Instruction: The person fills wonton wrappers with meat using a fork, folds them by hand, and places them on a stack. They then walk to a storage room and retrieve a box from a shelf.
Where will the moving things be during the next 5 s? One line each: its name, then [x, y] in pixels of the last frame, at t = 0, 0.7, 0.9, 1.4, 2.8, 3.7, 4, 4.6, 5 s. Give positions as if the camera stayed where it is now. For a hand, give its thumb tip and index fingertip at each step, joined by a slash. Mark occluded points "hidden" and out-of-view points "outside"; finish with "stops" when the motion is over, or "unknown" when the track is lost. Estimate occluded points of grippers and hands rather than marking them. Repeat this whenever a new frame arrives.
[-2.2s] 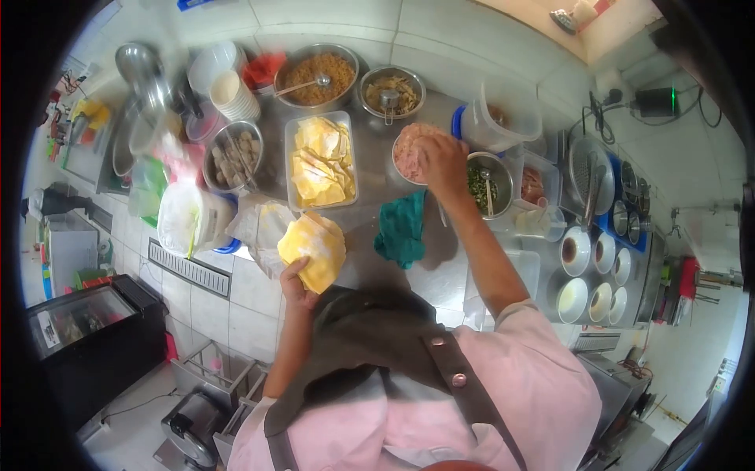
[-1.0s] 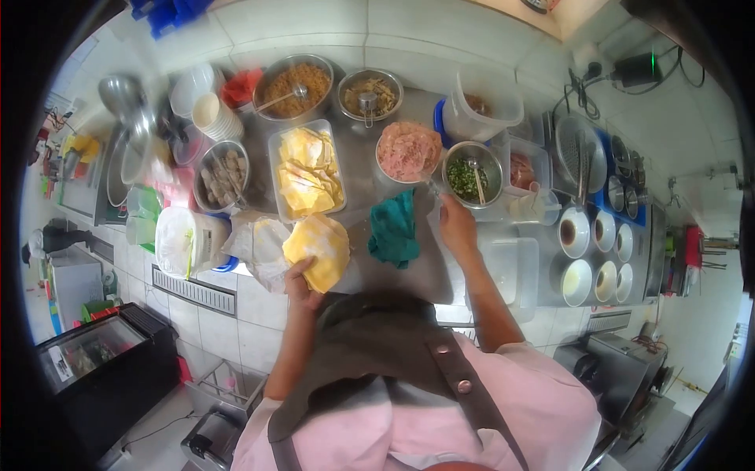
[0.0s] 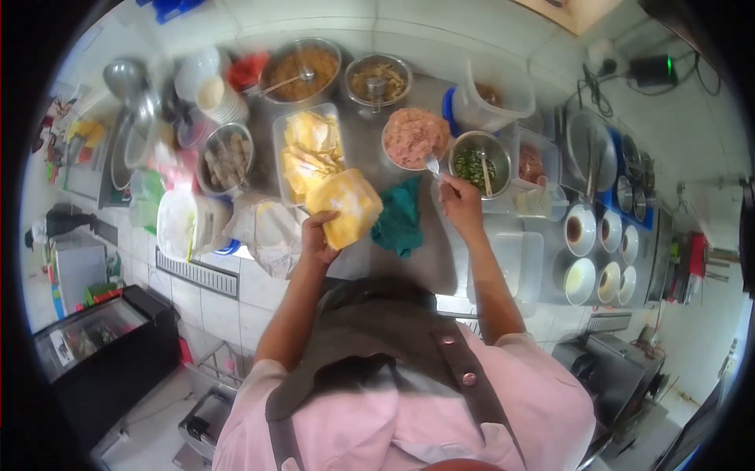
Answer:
stack of yellow wonton wrappers: [344, 207] [346, 217] [344, 211] [345, 206] [337, 224] [301, 238] [311, 218] [323, 223] [334, 219]
metal fork: [439, 175] [388, 182] [373, 194] [379, 191] [421, 169] [416, 165] [427, 166] [434, 175] [429, 175]
left hand: [330, 214]/[343, 197] [329, 223]/[346, 198] [334, 220]/[347, 197] [338, 217]/[348, 196] [323, 206]/[333, 196] [290, 242]/[299, 222] [296, 226]/[307, 200] [312, 226]/[321, 207] [329, 219]/[335, 202]
right hand: [442, 185]/[438, 176] [421, 197]/[406, 181] [402, 208]/[393, 195] [398, 202]/[392, 191] [353, 211]/[349, 198] [406, 184]/[413, 167] [427, 179]/[436, 163] [445, 190]/[444, 189] [435, 183]/[432, 179]

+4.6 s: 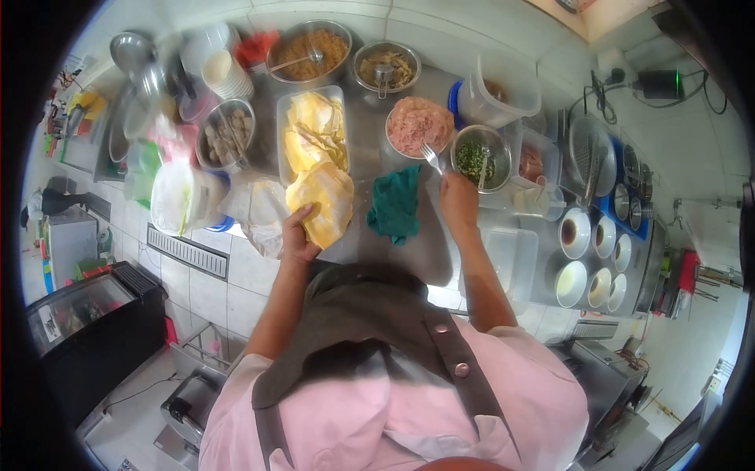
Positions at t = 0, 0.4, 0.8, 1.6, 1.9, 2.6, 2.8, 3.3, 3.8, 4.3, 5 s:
stack of yellow wonton wrappers: [321, 204] [332, 200] [346, 198] [343, 198] [338, 196] [330, 199] [340, 204] [301, 215] [303, 220] [335, 202] [327, 207]
metal fork: [436, 164] [431, 164] [385, 173] [382, 182] [369, 191] [436, 171] [420, 159] [411, 171] [388, 161] [428, 169] [435, 159]
filled yellow wonton: hidden hidden hidden hidden [338, 171] [323, 179] [335, 182] [305, 182] hidden hidden hidden
left hand: [310, 206]/[320, 187] [327, 199]/[334, 184] [333, 195]/[348, 180] [338, 196]/[345, 178] [328, 187]/[338, 172] [329, 189]/[324, 175] [337, 201]/[332, 179] [270, 208]/[292, 191] [295, 222]/[300, 208] [326, 204]/[333, 188] [322, 209]/[327, 194]
right hand: [446, 180]/[444, 180] [436, 172]/[432, 169] [407, 191]/[400, 179] [402, 194]/[395, 183] [397, 202]/[384, 191] [440, 190]/[437, 172] [414, 179]/[415, 162] [302, 189]/[304, 176] [383, 167]/[386, 153] [430, 184]/[432, 176] [441, 174]/[436, 174]

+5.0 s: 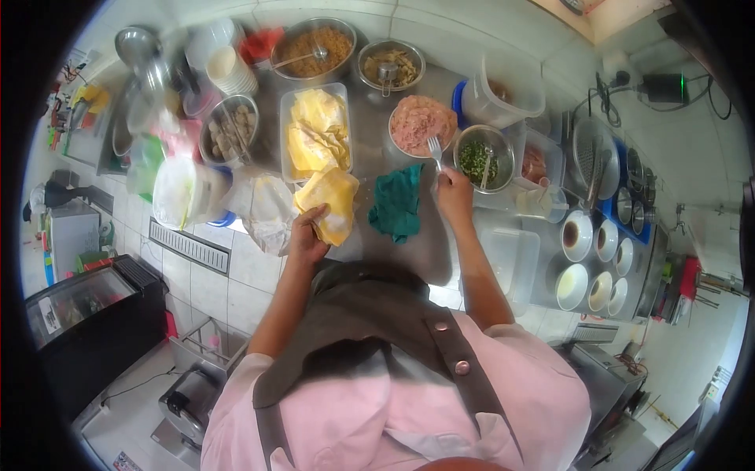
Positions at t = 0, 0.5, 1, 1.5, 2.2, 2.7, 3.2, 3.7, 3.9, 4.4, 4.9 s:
stack of yellow wonton wrappers: [328, 204] [340, 200] [347, 206] [341, 197] [335, 198] [342, 196] [346, 197] [343, 191] [342, 195] [331, 193] [326, 205]
metal fork: [438, 158] [411, 167] [377, 182] [403, 169] [424, 147] [411, 161] [396, 169] [381, 182] [381, 188] [423, 170] [432, 165]
filled yellow wonton: hidden hidden hidden hidden hidden hidden hidden hidden [343, 167] [323, 174] [331, 182]
left hand: [323, 206]/[329, 191] [331, 197]/[340, 183] [332, 201]/[349, 184] [330, 196]/[343, 181] [325, 199]/[335, 184] [329, 195]/[341, 180] [333, 194]/[346, 178] [332, 191]/[343, 176] [326, 184]/[340, 169] [333, 181]/[325, 167] [296, 189]/[321, 176]
right hand: [443, 174]/[439, 173] [423, 187]/[418, 172] [409, 196]/[393, 180] [419, 187]/[409, 172] [434, 165]/[429, 150] [427, 178]/[421, 164] [429, 188]/[416, 175] [403, 195]/[396, 185] [400, 196]/[391, 184] [433, 191]/[424, 176] [334, 188]/[338, 176]

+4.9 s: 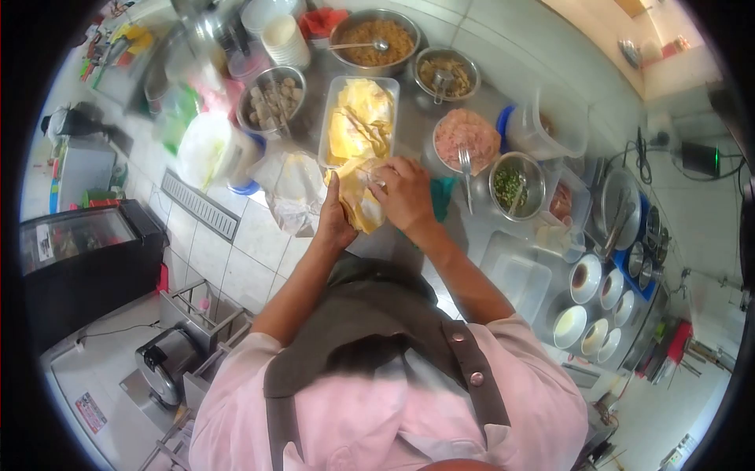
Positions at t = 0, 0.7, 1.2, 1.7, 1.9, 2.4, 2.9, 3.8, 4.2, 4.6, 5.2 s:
stack of yellow wonton wrappers: [360, 198] [329, 244] [411, 359] [490, 440] [507, 431] [573, 392] [592, 372] [605, 383] [604, 382] [605, 383] [597, 381]
metal water tap: hidden hidden hidden hidden [684, 298] [684, 298] [684, 298] [684, 291] [683, 290] [683, 289] [679, 274]
left hand: [333, 175]/[360, 168] [324, 255]/[327, 230] [395, 340]/[415, 319] [485, 437]/[500, 423] [512, 431]/[517, 423] [579, 389]/[580, 382] [593, 379]/[592, 360] [608, 389]/[603, 374] [607, 389]/[604, 372] [608, 390]/[604, 374] [593, 392]/[595, 378]
right hand: [374, 183]/[380, 172] [351, 251]/[344, 222] [415, 399]/[434, 395] [500, 453]/[509, 444] [514, 461]/[523, 457] [533, 408]/[535, 402] [663, 327]/[668, 325] [686, 288]/[687, 291] [681, 290]/[686, 288] [681, 288]/[687, 288] [676, 273]/[681, 269]

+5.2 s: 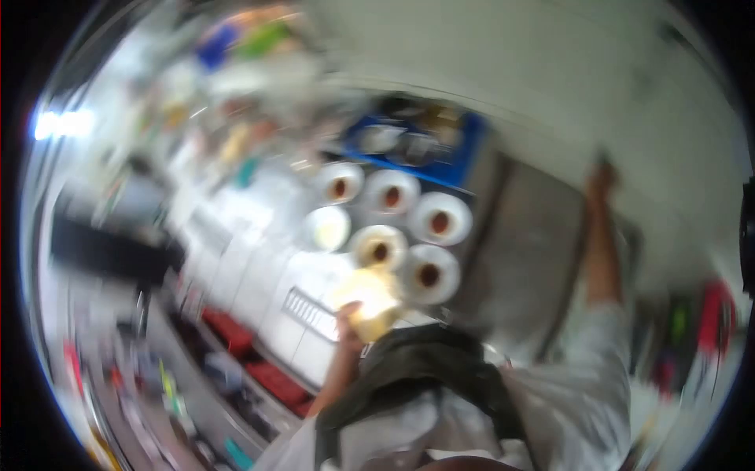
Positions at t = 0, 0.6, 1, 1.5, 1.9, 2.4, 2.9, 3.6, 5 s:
stack of yellow wonton wrappers: [367, 301] [344, 316] [291, 320] [251, 322] [265, 302] [273, 291] [222, 276] [184, 201] hidden
left hand: [351, 312]/[365, 297] [334, 320]/[347, 301] unknown

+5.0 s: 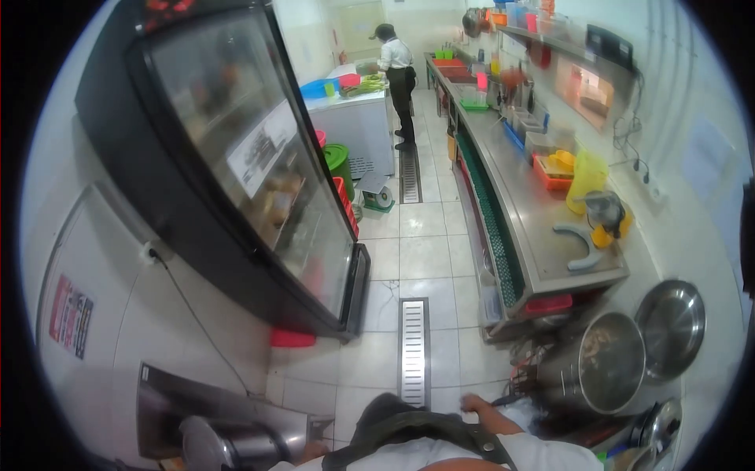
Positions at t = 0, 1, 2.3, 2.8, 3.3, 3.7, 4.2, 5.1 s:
left hand: [332, 450]/[328, 447] [388, 180]/[386, 185] [406, 117]/[406, 120] [422, 101]/[422, 102] [434, 94]/[431, 94] [381, 68]/[379, 67] [400, 67]/[400, 68] [380, 54]/[379, 54]
right hand: [461, 409]/[461, 406] [467, 224]/[469, 227] [430, 75]/[430, 75] [438, 86]/[440, 87] [414, 87]/[412, 88] [414, 83]/[415, 85] [428, 74]/[429, 74] [389, 47]/[389, 47]

